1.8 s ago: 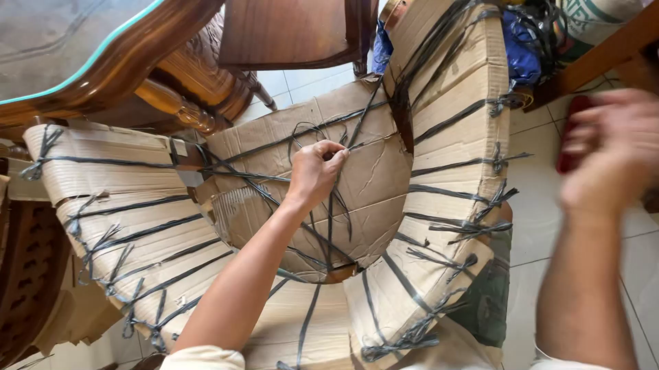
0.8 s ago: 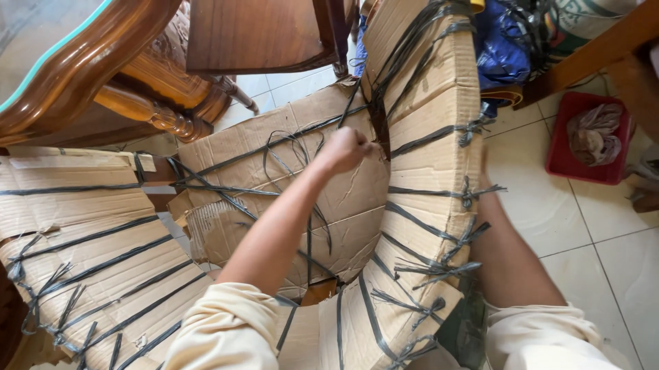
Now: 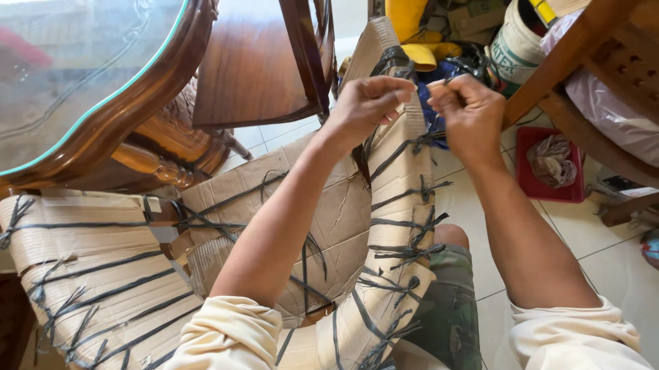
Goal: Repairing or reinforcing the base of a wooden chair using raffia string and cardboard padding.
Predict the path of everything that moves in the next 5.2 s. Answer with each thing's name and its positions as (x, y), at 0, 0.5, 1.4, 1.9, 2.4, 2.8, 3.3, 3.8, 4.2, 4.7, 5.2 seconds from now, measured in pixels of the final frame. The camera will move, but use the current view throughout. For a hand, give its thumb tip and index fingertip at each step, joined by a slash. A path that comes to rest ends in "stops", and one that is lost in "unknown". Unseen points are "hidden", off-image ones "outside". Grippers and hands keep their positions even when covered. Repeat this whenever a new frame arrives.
black raffia strand: (420, 101) (411, 98) (394, 115) (403, 109) (424, 108) (426, 105) (411, 98) (409, 95) (407, 99) (408, 106) (407, 106)
left hand: (407, 93)/(412, 87) (413, 95)/(415, 99) (385, 83)/(377, 81) (398, 110)/(390, 121) (402, 88)/(407, 102) (413, 103)/(409, 106) (406, 88)/(401, 86) (404, 99)/(387, 74) (399, 100)/(392, 75) (404, 113)/(398, 104) (393, 119)/(386, 107)
right hand: (438, 86)/(437, 92) (411, 86)/(413, 70) (403, 107)/(400, 103) (406, 98)/(408, 97) (446, 99)/(446, 114) (428, 79)/(418, 81) (416, 92)/(411, 96) (409, 91)/(413, 87) (412, 96)/(414, 94) (407, 95)/(407, 100) (415, 94)/(421, 103)

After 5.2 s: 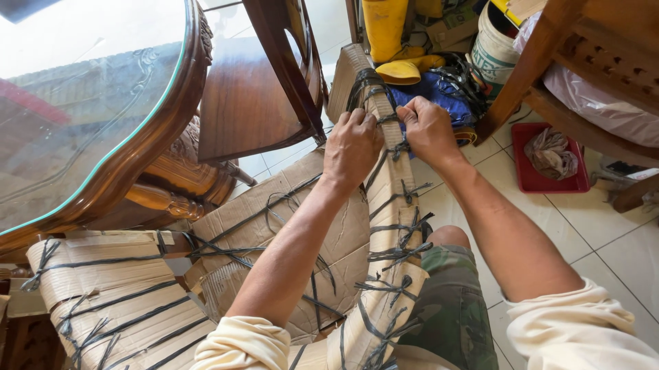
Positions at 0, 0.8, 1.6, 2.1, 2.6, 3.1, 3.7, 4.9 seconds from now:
black raffia strand: (389, 119) (395, 142) stops
bundle of black raffia strings: (367, 82) (382, 82) (218, 208) (204, 204) (205, 206) (214, 225) (251, 244) (202, 218)
left hand: (379, 132)/(372, 122) (285, 244)/(277, 224) (237, 207)/(242, 205) (194, 203)/(204, 206) (212, 204)/(221, 205) (232, 225)/(236, 220) (258, 235)/(274, 241) (198, 203)/(220, 206)
right hand: (397, 107)/(405, 114) (412, 84)/(403, 82) (236, 199)/(230, 193) (281, 201)/(280, 198) (283, 202)/(283, 201) (281, 212)/(287, 212) (286, 225)/(295, 221) (274, 195)/(290, 205)

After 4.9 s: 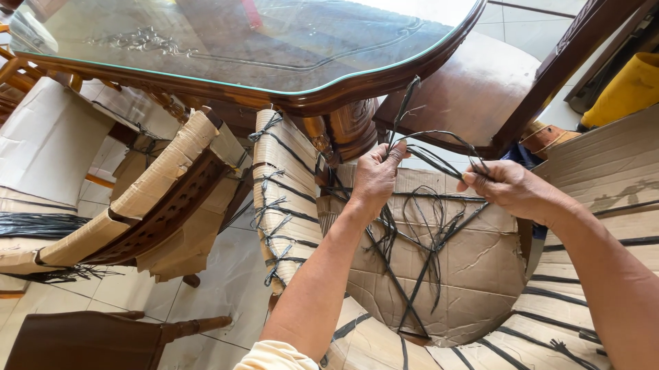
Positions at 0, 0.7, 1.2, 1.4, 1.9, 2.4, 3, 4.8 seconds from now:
bundle of black raffia strings: (417, 156) (423, 173) (415, 190) (416, 195) (425, 208) (443, 229) stops
black raffia strand: (406, 105) (418, 107) (433, 125) (443, 138) (454, 161) (472, 126) (446, 112) (480, 216)
left hand: (404, 143)/(411, 157) (409, 148)/(418, 162) (420, 160)/(422, 179) (427, 170)/(426, 187) (444, 215)/(427, 187) (385, 136)/(387, 155) (282, 115)/(291, 117) (477, 199)/(476, 210)
right hand: (464, 176)/(463, 193) (464, 186)/(473, 199) (507, 142)/(499, 111) (489, 129)/(496, 95) (480, 137)/(480, 158) (560, 111)/(545, 115) (641, 109)/(616, 118) (580, 225)/(580, 229)

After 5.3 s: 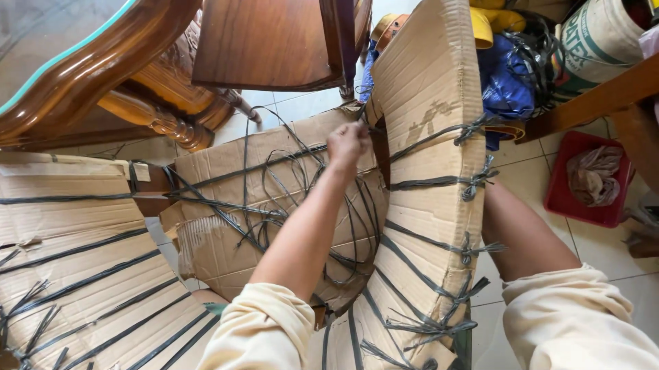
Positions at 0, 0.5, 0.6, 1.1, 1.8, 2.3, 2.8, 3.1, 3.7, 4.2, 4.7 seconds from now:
black raffia strand: (371, 129) (377, 138) (375, 130) (471, 77) (427, 35) (436, 28) (421, 31) (417, 39) (401, 43) (410, 44) (415, 35)
left hand: (360, 124)/(367, 129) (367, 129)/(375, 133) (366, 123)/(375, 126) (346, 15)/(356, 21) (434, 38)/(428, 59) (428, 18)/(424, 44) (417, 23)/(415, 40) (414, 23)/(407, 41) (404, 11)/(404, 41) (402, 25)/(399, 25) (423, 54)/(400, 46)
right hand: (444, 140)/(445, 138) (441, 128)/(436, 121) (443, 125)/(437, 117) (494, 58)/(492, 86) (439, 15)/(441, 10) outside/(471, 9) (425, 45)/(422, 5) (415, 50)/(427, 32) (419, 47)/(407, 36) (413, 35)/(416, 34) (414, 29)/(420, 29)

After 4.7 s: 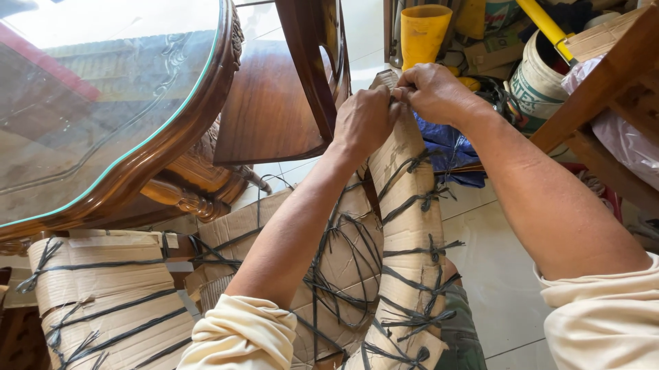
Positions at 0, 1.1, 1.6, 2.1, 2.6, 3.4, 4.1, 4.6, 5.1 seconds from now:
black raffia strand: (393, 97) (410, 96) (405, 91) (395, 89) (395, 93) (397, 94) (394, 99) stops
left hand: (401, 108)/(384, 105) (399, 83)/(402, 100) (404, 99)/(397, 89) (402, 90)/(399, 95) (393, 84)/(385, 81) (392, 100)/(380, 68) (387, 102)/(389, 71) (391, 97)/(386, 97) (388, 100)/(384, 101)
right hand: (392, 93)/(396, 92) (443, 74)/(443, 97) (410, 66)/(421, 78) (399, 88)/(393, 90) (401, 90)/(401, 94) (403, 91)/(399, 86) (408, 100)/(397, 94) (401, 95)/(396, 94) (401, 101)/(394, 100)

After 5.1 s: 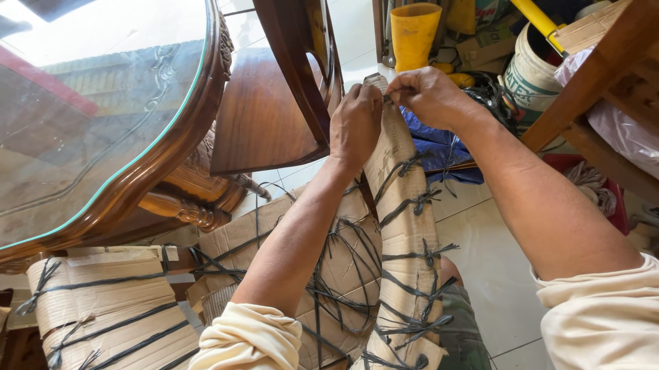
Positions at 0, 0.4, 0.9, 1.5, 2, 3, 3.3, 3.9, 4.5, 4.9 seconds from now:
black raffia strand: (386, 99) (384, 96) (384, 96) (382, 92) (388, 94) (388, 89) (384, 77) (379, 83) (382, 87) (382, 93)
left hand: (379, 97)/(375, 98) (377, 99)/(376, 96) (383, 104)/(379, 96) (379, 97)/(377, 95) (368, 84)/(368, 96) (396, 91)/(393, 87) (390, 78)/(390, 81) (380, 74)/(372, 73) (377, 91)/(365, 66) (376, 95)/(369, 71)
right hand: (393, 97)/(386, 96) (391, 93)/(386, 90) (390, 93)/(388, 90) (388, 91)/(386, 87) (410, 56)/(403, 71) (391, 69)/(394, 72) (395, 77)/(385, 72) (385, 84)/(390, 84) (391, 87)/(386, 81) (396, 92)/(387, 87)

